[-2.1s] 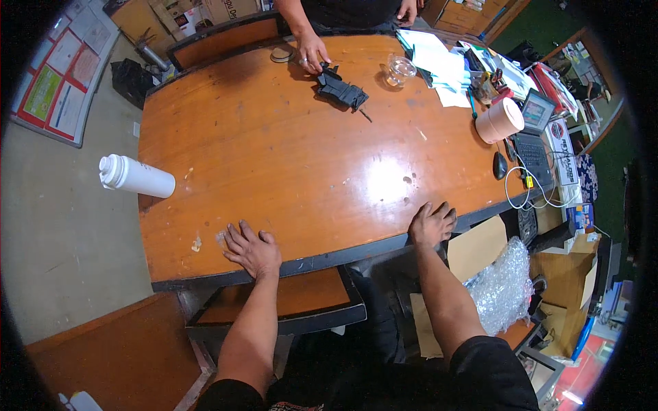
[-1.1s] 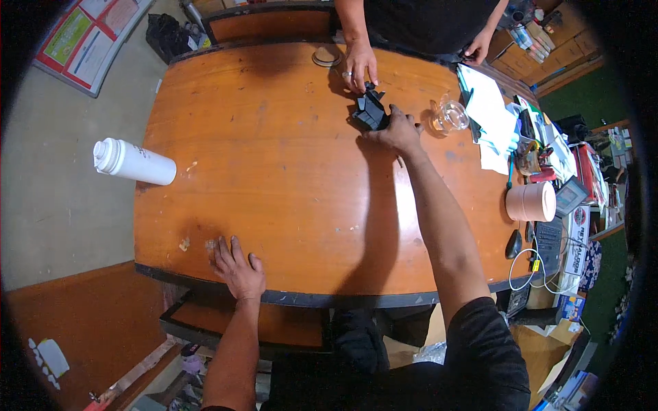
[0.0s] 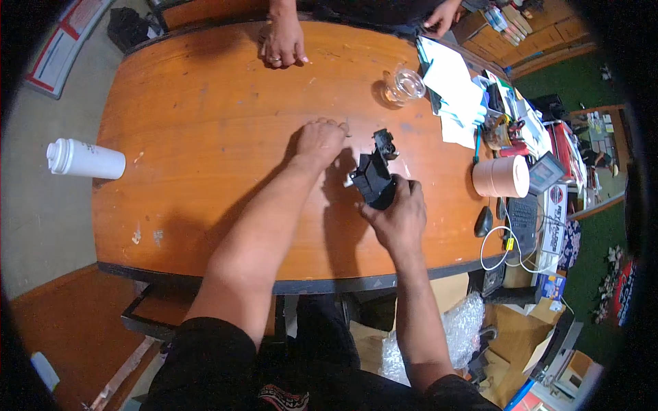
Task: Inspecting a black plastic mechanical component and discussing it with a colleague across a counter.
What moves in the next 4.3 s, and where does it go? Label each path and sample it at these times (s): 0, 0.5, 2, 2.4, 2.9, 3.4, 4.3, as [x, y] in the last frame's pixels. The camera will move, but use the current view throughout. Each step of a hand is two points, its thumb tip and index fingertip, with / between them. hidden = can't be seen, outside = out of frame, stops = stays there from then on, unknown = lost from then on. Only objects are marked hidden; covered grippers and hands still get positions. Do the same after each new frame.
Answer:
black plastic mechanical component: [374, 175] [352, 248] [346, 336] [346, 337] [331, 327] [326, 339] [331, 344]
small dark metal bolt: [347, 127] [343, 208] [221, 277] [218, 279] [304, 331] [268, 333] [312, 359]
left hand: [341, 134]/[339, 131] [341, 216]/[336, 217] [214, 281]/[225, 271] [210, 282]/[215, 270] [294, 332]/[304, 324] [262, 330]/[259, 329] [302, 357]/[302, 353]
right hand: [365, 209]/[394, 181] [338, 283]/[365, 263] [328, 354]/[352, 350] [324, 351]/[350, 347] [308, 343]/[337, 335] [305, 356]/[332, 345] [303, 358]/[331, 347]

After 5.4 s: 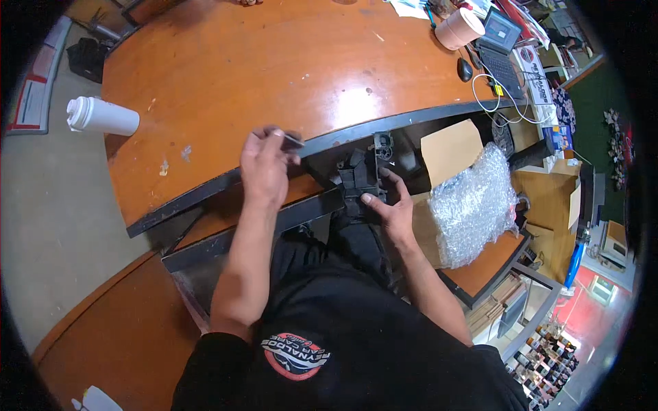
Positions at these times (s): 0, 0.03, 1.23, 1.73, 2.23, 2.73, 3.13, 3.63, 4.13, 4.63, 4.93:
black plastic mechanical component: [366, 176] [365, 175] [372, 168] [366, 173] [356, 173] [358, 175] [352, 180] [348, 179] [350, 180] [353, 184] [346, 178]
small dark metal bolt: [293, 140] [300, 146] [373, 155] [365, 163] [304, 151] [272, 157] [334, 172] [291, 147] [312, 165] [333, 185] [335, 179]
left hand: [279, 130]/[278, 130] [286, 135]/[286, 135] [364, 160]/[363, 155] [357, 164]/[357, 160] [299, 144]/[298, 141] [270, 156]/[274, 147] [325, 165]/[326, 160] [285, 146]/[285, 140] [314, 168]/[311, 163] [326, 180]/[321, 178] [315, 183]/[316, 175]
right hand: [363, 197]/[377, 173] [363, 196]/[377, 173] [359, 196]/[374, 174] [353, 199]/[369, 176] [355, 197]/[367, 175] [356, 197]/[370, 175] [348, 202]/[358, 182] [347, 202]/[357, 180] [347, 206]/[356, 182] [345, 212]/[360, 182] [342, 208]/[355, 179]

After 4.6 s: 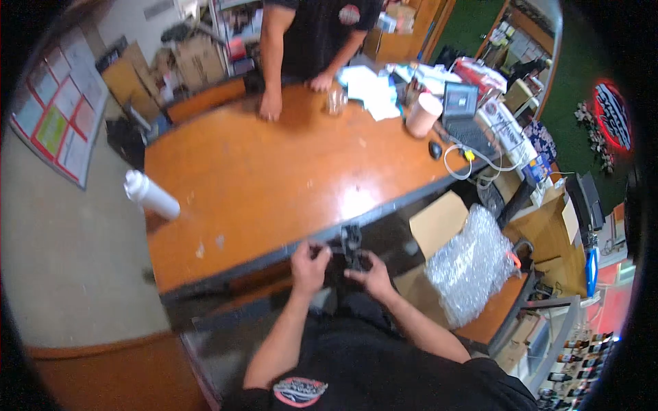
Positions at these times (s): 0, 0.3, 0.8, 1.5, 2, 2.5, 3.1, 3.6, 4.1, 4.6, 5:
black plastic mechanical component: [351, 253] [345, 249] [352, 231] [390, 220] [371, 245] [366, 238] [364, 228] [361, 235] [358, 243] [354, 237] [382, 219]
small dark metal bolt: [334, 250] [334, 245] [317, 232] [389, 208] [351, 242] [335, 227] hidden hidden hidden [341, 220] [285, 189]
left hand: [329, 247]/[326, 246] [321, 248]/[321, 243] [304, 233]/[301, 229] [389, 214]/[384, 210] [347, 238]/[348, 239] [329, 222]/[335, 220] [357, 218]/[357, 214] [348, 229]/[352, 223] [348, 229]/[345, 227] [334, 218]/[329, 216] [274, 185]/[275, 181]
right hand: [346, 273]/[356, 252] [344, 270]/[353, 250] [364, 241]/[355, 227] [393, 239]/[393, 221] [370, 261]/[379, 244] [365, 253]/[376, 237] [356, 249]/[365, 230] [357, 256]/[369, 227] [358, 263]/[366, 235] [354, 258]/[363, 233] [373, 240]/[388, 223]

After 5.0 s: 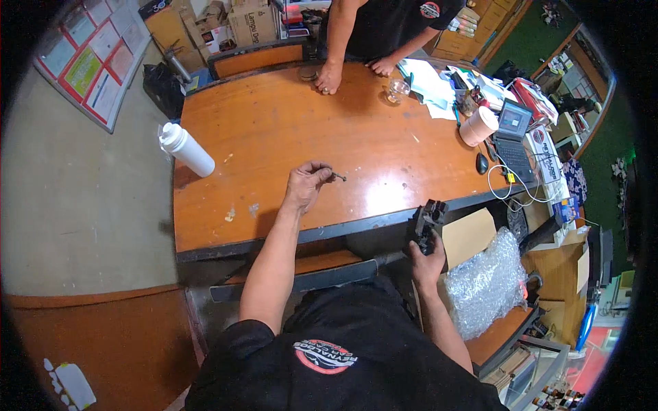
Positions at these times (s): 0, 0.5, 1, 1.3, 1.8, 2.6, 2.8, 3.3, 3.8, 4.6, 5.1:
black plastic mechanical component: [426, 226] [440, 252] [444, 259] [447, 265] [435, 260] [432, 259] [432, 259] [424, 257] [413, 264] [399, 251] [386, 246]
small dark metal bolt: [338, 176] [379, 195] [403, 218] [399, 215] [394, 213] [372, 186] [364, 175] [362, 189] [361, 184] [373, 255] hidden
left hand: [327, 169]/[328, 165] [371, 187]/[374, 184] [397, 206]/[400, 200] [398, 206]/[404, 200] [390, 203]/[395, 198] [370, 178]/[374, 172] [356, 168]/[361, 163] [356, 180]/[359, 175] [362, 187]/[365, 182] [378, 247]/[380, 245] [360, 239]/[366, 236]
right hand: [413, 245]/[430, 231] [424, 267]/[443, 257] [427, 272]/[449, 264] [430, 276]/[451, 271] [419, 273]/[440, 264] [415, 273]/[434, 263] [415, 273]/[434, 263] [406, 271]/[422, 262] [399, 280]/[414, 271] [391, 268]/[404, 256] [379, 258]/[394, 244]

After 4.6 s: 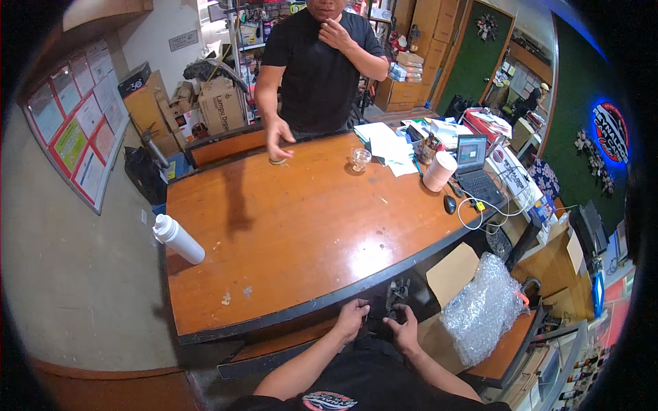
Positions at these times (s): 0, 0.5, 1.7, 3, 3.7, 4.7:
black plastic mechanical component: [389, 304] [376, 303] [373, 305] [377, 306] [382, 314] [419, 313]
left hand: [369, 306]/[371, 304] [352, 302]/[357, 298] [351, 303]/[354, 301] [354, 304]/[356, 303] [354, 310]/[356, 307] [291, 326]/[287, 313]
right hand: [385, 320]/[394, 307] [371, 314]/[382, 299] [367, 319]/[369, 301] [370, 319]/[372, 303] [373, 327]/[376, 308] [412, 323]/[409, 312]

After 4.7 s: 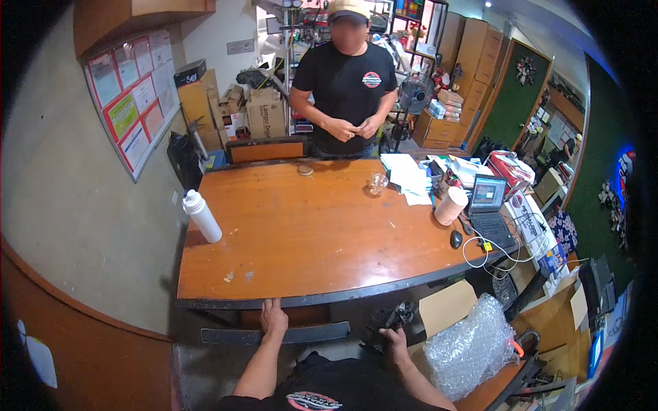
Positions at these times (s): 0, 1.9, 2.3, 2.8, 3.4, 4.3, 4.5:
black plastic mechanical component: [391, 324] [396, 345] [378, 339] [360, 351] [355, 337] [349, 334] [344, 332]
small dark metal bolt: hidden hidden [291, 235] [310, 301] [297, 295] hidden hidden
left hand: [276, 309]/[276, 298] [283, 288]/[281, 283] [293, 223]/[295, 218] [311, 291]/[317, 288] [288, 289]/[291, 286] [286, 310]/[288, 307] [285, 307]/[286, 306]
right hand: [381, 330]/[382, 320] [391, 346]/[392, 336] [374, 342]/[377, 332] [354, 349]/[362, 342] [347, 338]/[353, 329] [341, 335]/[347, 329] [337, 335]/[344, 327]

